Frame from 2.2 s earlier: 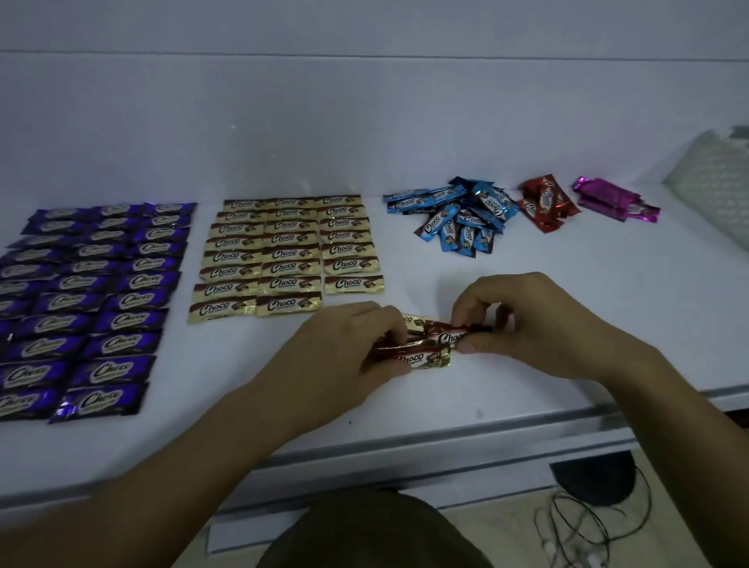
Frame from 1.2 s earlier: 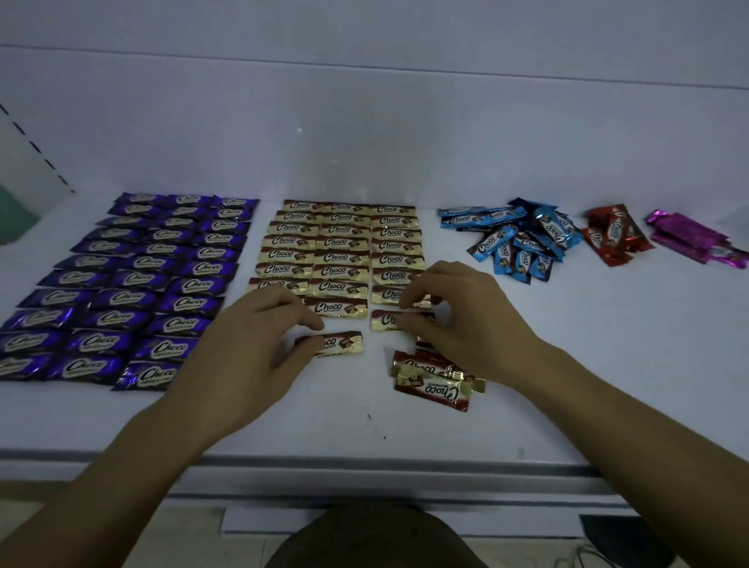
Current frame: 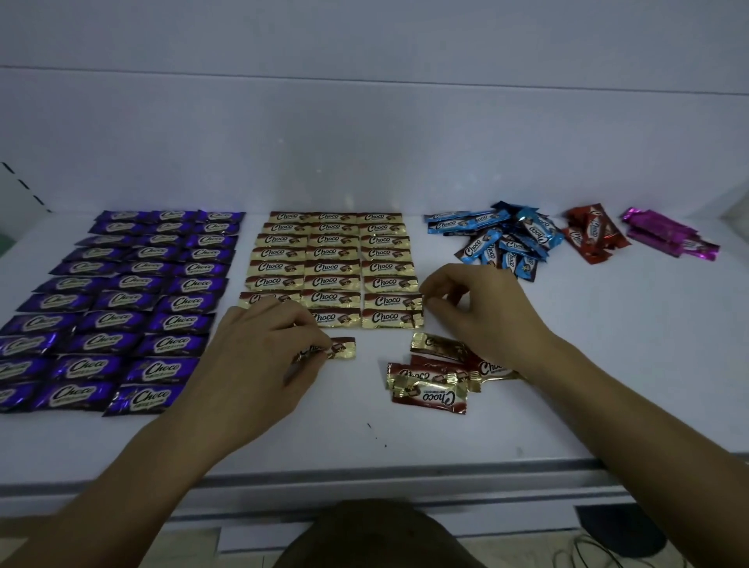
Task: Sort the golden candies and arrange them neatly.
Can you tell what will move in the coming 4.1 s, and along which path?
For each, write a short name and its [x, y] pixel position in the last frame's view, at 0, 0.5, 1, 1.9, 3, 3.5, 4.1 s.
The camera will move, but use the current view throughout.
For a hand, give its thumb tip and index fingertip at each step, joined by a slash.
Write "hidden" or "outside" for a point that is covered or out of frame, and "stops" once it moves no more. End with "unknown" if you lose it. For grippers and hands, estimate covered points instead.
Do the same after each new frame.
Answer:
gold Choco candy: [330, 349] [332, 353] [326, 355] [263, 349] [261, 340] stops
gold Choco candy: [440, 347] [433, 344] [446, 333] [321, 353] [316, 338] [331, 338] [331, 338]
gold Choco candy: [429, 395] [429, 395] [429, 395] [429, 395] [429, 395] [429, 395] [473, 398]
left hand: [322, 358]/[325, 348] [321, 360]/[326, 349] [312, 371]/[323, 357] [246, 355]/[259, 347] [250, 347]/[257, 339] [333, 363]/[339, 347] [467, 391]/[462, 374]
right hand: [432, 299]/[420, 291] [432, 341]/[430, 321] [448, 344]/[443, 328] [330, 360]/[319, 356] [334, 347]/[323, 337] [477, 330]/[457, 310] [511, 371]/[499, 351]

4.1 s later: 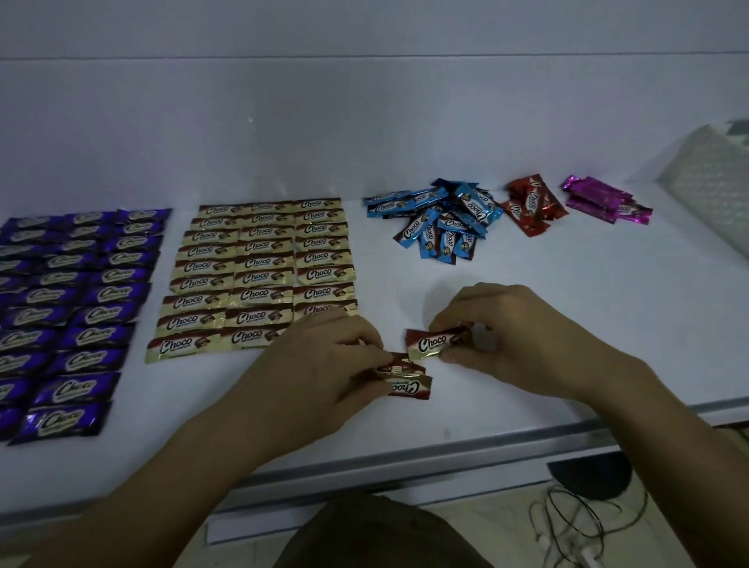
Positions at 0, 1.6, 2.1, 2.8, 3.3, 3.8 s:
gold Choco candy: [437, 342] [317, 335] stops
gold Choco candy: [404, 385] [275, 395] [271, 404] [207, 405] [180, 379] [178, 375]
gold Choco candy: hidden [363, 373] [360, 382] [258, 389] [231, 375] [226, 367]
left hand: [391, 381]/[393, 362] [260, 394]/[268, 387] [284, 420]/[290, 390] [188, 411]/[199, 401] [158, 390]/[169, 377] [158, 385]/[171, 371]
right hand: [440, 355]/[430, 335] [386, 386]/[381, 351] [384, 393]/[375, 366] [287, 395]/[285, 385] [266, 378]/[260, 371] [261, 371]/[256, 365]

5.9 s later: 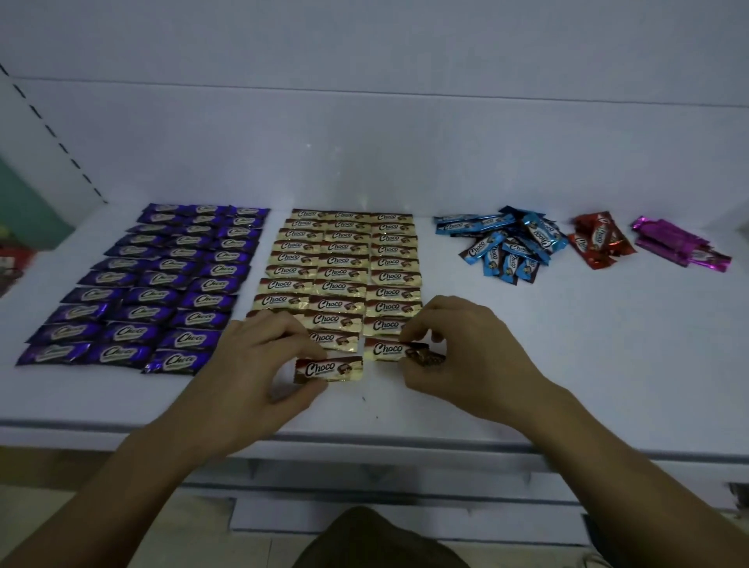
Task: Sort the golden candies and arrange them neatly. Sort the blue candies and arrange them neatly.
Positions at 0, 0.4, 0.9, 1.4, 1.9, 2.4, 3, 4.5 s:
gold Choco candy: [329, 369] [313, 372] [319, 368] [322, 362] [321, 360] [323, 359] [322, 358] [338, 356]
gold Choco candy: hidden [418, 352] [440, 362] [433, 381] [383, 368] [383, 364] [389, 362] [389, 362]
pile of blue candies: [509, 242] [509, 242] [509, 242] [509, 242] [509, 242] [509, 242] [509, 242] [559, 306]
left hand: [325, 385]/[326, 357] [309, 388]/[312, 362] [313, 380]/[316, 360] [316, 371]/[321, 354] [311, 369]/[316, 355] [313, 368]/[318, 357] [313, 367]/[315, 346] [604, 327]/[547, 262]
right hand: [400, 362]/[400, 339] [397, 358]/[399, 337] [435, 376]/[438, 353] [456, 394]/[445, 378] [400, 375]/[396, 365] [400, 375]/[400, 364] [416, 359]/[422, 341] [597, 278]/[558, 258]

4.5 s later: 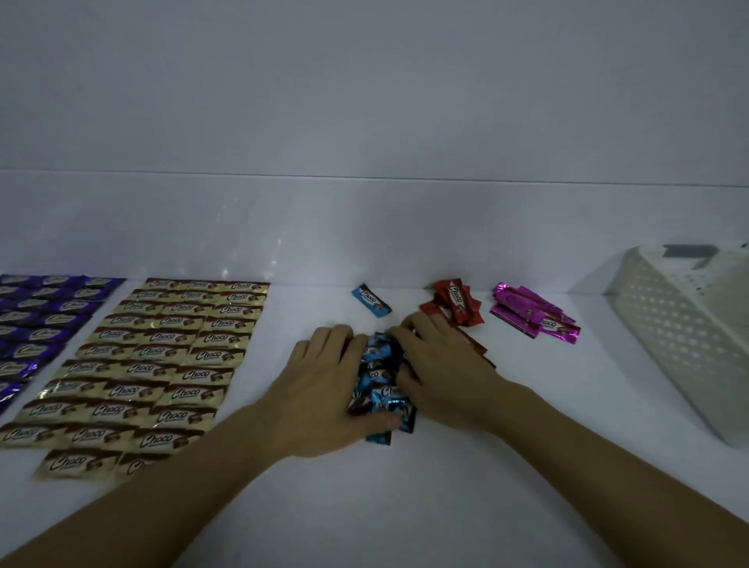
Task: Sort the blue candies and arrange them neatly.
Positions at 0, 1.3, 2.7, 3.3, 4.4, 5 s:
pile of blue candies: [382, 386] [410, 424] stops
blue Choco candy: hidden [341, 362] [324, 289] stops
blue Choco candy: [371, 300] [366, 316] [350, 290] [357, 291] stops
blue Choco candy: hidden hidden [397, 400] [397, 400] [385, 383] [405, 288]
blue Choco candy: hidden [336, 422] [336, 422] [336, 422] [335, 418] [322, 312]
left hand: [400, 417]/[373, 337] [342, 370]/[345, 357] [306, 288]/[311, 289] [313, 321]/[317, 299] [339, 433]/[344, 407] [321, 324]/[317, 309]
right hand: [397, 360]/[389, 331] [380, 319]/[374, 311] [358, 286]/[361, 292] [397, 301]/[393, 289] [391, 395]/[384, 368] [402, 289]/[407, 285]

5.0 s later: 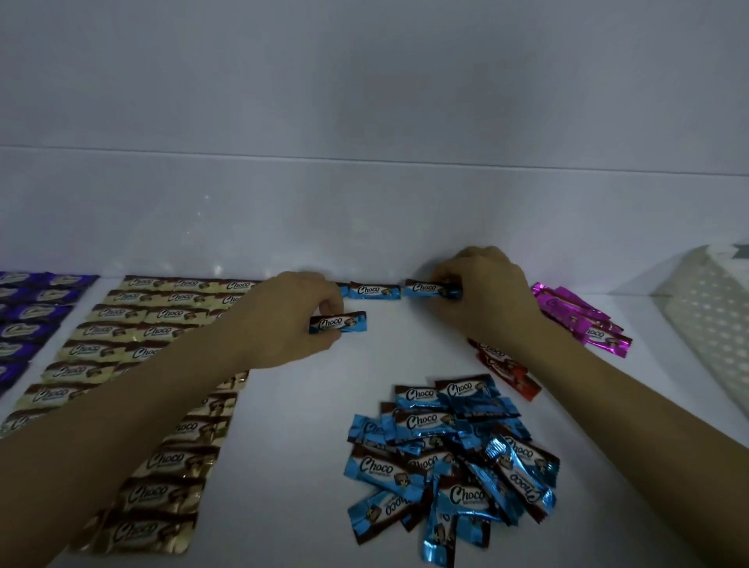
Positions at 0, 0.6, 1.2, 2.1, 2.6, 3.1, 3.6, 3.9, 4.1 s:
blue Choco candy: [338, 322] [338, 319] [330, 316] [323, 312] stops
blue Choco candy: [420, 396] [420, 396] [420, 396] [420, 396] [409, 388] [365, 315] [364, 307] [374, 308] [374, 308]
pile of red candies: [491, 305] [491, 305] [491, 305] [491, 305] [491, 305] [491, 305] [491, 305] [479, 314] [471, 321]
left hand: [337, 337]/[333, 319] [337, 326]/[343, 313] [325, 322]/[332, 311] [311, 320]/[317, 310] [308, 320]/[315, 310] [307, 317]/[314, 309] [308, 315]/[314, 307] [316, 318]/[324, 306] [350, 350]/[357, 334]
right hand: [430, 293]/[434, 287] [433, 296]/[430, 297] [406, 336]/[397, 326] [402, 362]/[397, 358] [404, 396]/[392, 379] [374, 314]/[370, 317] [371, 307]/[367, 307] [420, 296]/[414, 290] [454, 311]/[443, 298]

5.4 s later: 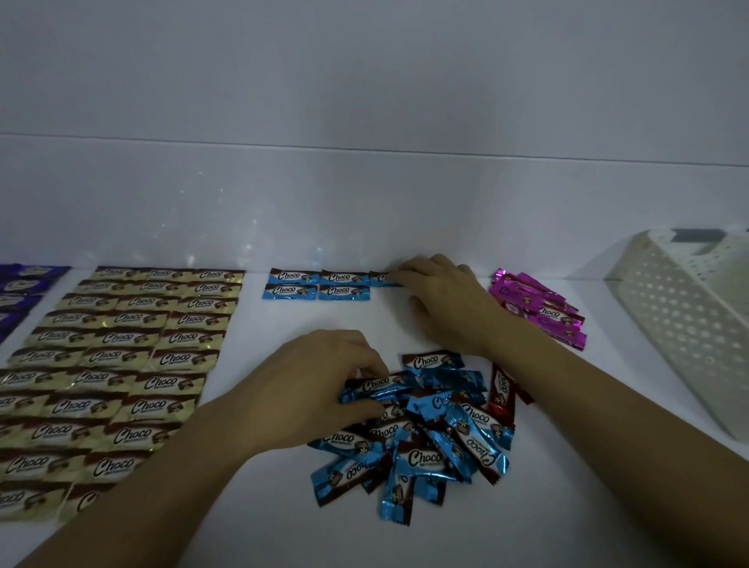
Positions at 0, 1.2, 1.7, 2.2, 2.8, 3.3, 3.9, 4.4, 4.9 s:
blue Choco candy: [431, 361] [390, 298] [394, 292] stops
blue Choco candy: [379, 385] [332, 343] [334, 345] [332, 343] [326, 354] [310, 334] [299, 307] [303, 307] [288, 310]
blue Choco candy: hidden [448, 377] [448, 377] [443, 373] [410, 341] [353, 323] [334, 308] [337, 307] [345, 310]
left hand: [390, 408]/[396, 376] [319, 351]/[328, 341] [333, 358]/[344, 340] [330, 359]/[337, 327] [322, 358]/[330, 348] [291, 326]/[305, 323] [289, 332]/[292, 306] [300, 334]/[302, 300] [339, 412]/[342, 385]
right hand: [416, 297]/[391, 275] [402, 296]/[390, 294] [399, 299]/[392, 287] [442, 377]/[435, 366] [433, 330]/[419, 315] [367, 322]/[356, 319] [347, 307]/[336, 302] [352, 309]/[348, 299] [372, 397]/[363, 361]

